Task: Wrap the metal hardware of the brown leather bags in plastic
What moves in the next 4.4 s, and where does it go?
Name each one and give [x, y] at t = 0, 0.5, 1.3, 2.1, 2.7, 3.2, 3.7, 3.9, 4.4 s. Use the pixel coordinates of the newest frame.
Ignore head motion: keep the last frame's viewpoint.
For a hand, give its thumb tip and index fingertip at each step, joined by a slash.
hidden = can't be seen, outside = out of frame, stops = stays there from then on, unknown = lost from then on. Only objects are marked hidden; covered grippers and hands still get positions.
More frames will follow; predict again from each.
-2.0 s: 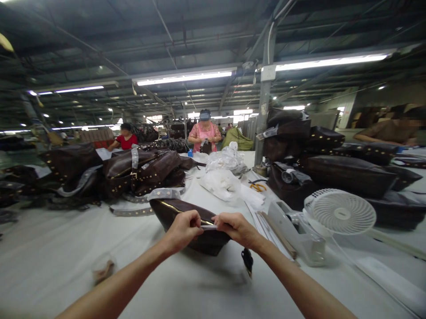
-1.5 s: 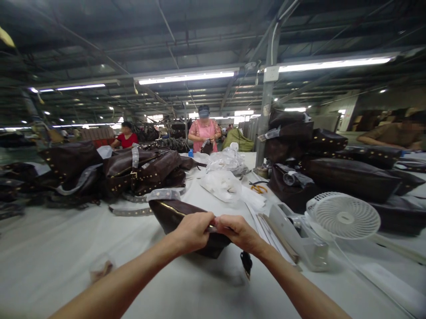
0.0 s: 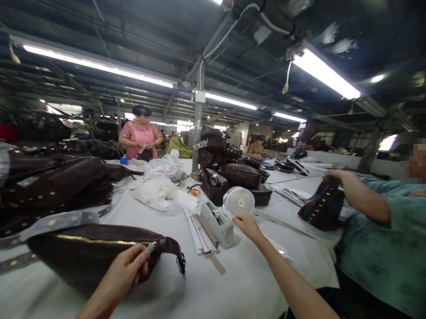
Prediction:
brown leather bag with gold zipper: [93, 257] [96, 250] [107, 252] [102, 255] [99, 257] [76, 262] [101, 250] [98, 256] [98, 259]
narrow clear plastic sleeve: [150, 249] [151, 246] [153, 242] [149, 248] [150, 247] [144, 239] [151, 235] [150, 244] [146, 249]
left hand: [157, 247]/[146, 264] [154, 245]/[146, 263] [150, 246]/[153, 256] [148, 255]/[154, 249] [148, 245]/[144, 253] [148, 244]/[143, 247] [150, 236]/[147, 234] [146, 244]/[146, 233] [142, 252]/[135, 233]
right hand: [233, 218]/[235, 224] [220, 215]/[222, 216] [203, 246]/[209, 252] [157, 248]/[155, 254] [157, 253]/[158, 243] [153, 247]/[154, 241] [158, 240]/[156, 240] [159, 241]/[158, 239] [150, 232]/[143, 242]

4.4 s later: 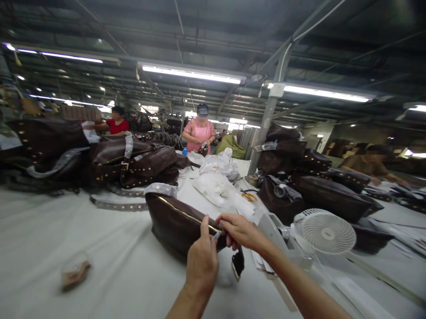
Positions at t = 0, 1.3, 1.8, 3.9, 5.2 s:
brown leather bag with gold zipper: [181, 227] [179, 227] [180, 228] [184, 220] [196, 260]
narrow clear plastic sleeve: [216, 237] [217, 240] [216, 238] [213, 249] [232, 305]
left hand: [214, 238]/[206, 217] [217, 238]/[214, 243] [217, 237]/[213, 244] [188, 228]/[186, 232] [142, 211]/[144, 213]
right hand: [220, 223]/[213, 229] [226, 241]/[226, 250] [227, 239]/[213, 229] [218, 235]/[217, 235] unknown

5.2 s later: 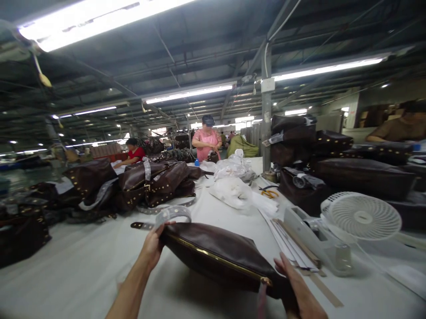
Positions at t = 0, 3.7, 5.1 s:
brown leather bag with gold zipper: [220, 259] [220, 241] [220, 241]

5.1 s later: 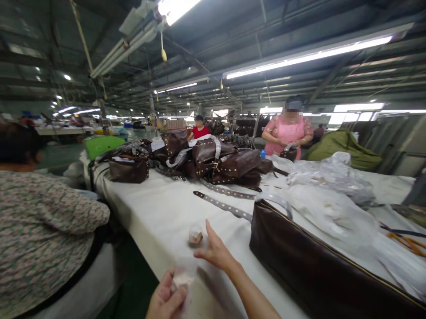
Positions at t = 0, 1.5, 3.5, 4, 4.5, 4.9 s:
brown leather bag with gold zipper: [323, 270] [323, 270] [324, 259] [334, 267] [343, 280] [318, 270]
small clear plastic pouch: hidden [247, 309] hidden hidden outside outside
small brown and clear tape roll: [195, 237] [201, 227] hidden hidden [200, 231] [200, 231]
right hand: [195, 255]/[203, 222] [257, 278]/[250, 281] outside outside outside outside/[382, 309]

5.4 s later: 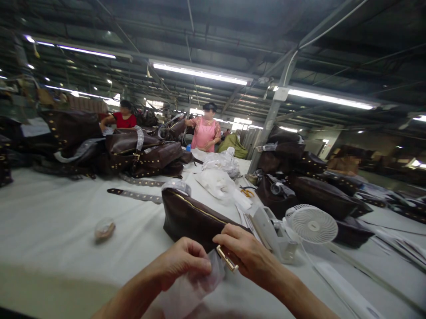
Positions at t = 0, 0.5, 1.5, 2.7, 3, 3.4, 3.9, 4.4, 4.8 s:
small clear plastic pouch: [196, 285] [195, 291] [191, 285] [214, 272] [201, 281] [199, 289] [201, 288] [205, 279] [205, 276]
left hand: [208, 271]/[207, 271] [210, 274]/[209, 274] [213, 256]/[214, 272] [215, 275]/[210, 282] [224, 261]/[221, 278] [224, 261]/[224, 274] [225, 263]/[229, 268] [227, 261]/[233, 249] [227, 254]/[228, 243]
right hand: [224, 247]/[213, 248] [227, 256]/[216, 259] [223, 262]/[209, 247] [215, 283]/[212, 261] [241, 272]/[240, 226] [242, 258]/[230, 240] [233, 268]/[221, 251] [233, 268]/[225, 254] [233, 260]/[221, 252]

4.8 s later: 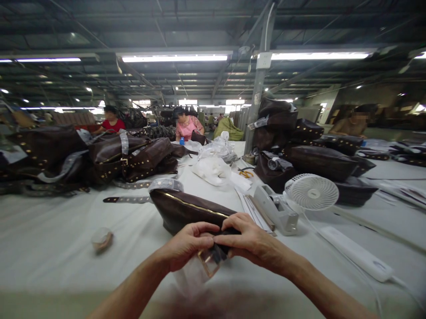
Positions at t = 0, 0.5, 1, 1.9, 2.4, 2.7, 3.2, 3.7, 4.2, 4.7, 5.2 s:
brown leather bag with gold zipper: [190, 214] [191, 215] [190, 214] [192, 211] [189, 210] [193, 210] [193, 208] [198, 208] [197, 206] [197, 206] [194, 212]
small clear plastic pouch: [198, 270] [200, 266] [197, 268] [207, 263] [204, 271] [193, 266] [196, 251] [193, 259] [192, 253] [197, 258] [198, 262]
left hand: [217, 245]/[220, 232] [205, 259]/[209, 258] [211, 250]/[216, 250] [220, 237]/[219, 240] [218, 223]/[209, 234] [218, 252]/[216, 236] [217, 243]/[216, 245] [216, 241]/[218, 240] [216, 236]/[215, 223] [222, 231]/[218, 221] [214, 240]/[207, 247]
right hand: [226, 249]/[213, 243] [225, 248]/[214, 242] [225, 253]/[221, 244] [226, 252]/[216, 239] [213, 235]/[220, 233] [210, 227]/[219, 230] [218, 235]/[216, 232] [219, 233]/[215, 232] [217, 234]/[212, 228] [216, 235]/[214, 233] [221, 255]/[216, 245]

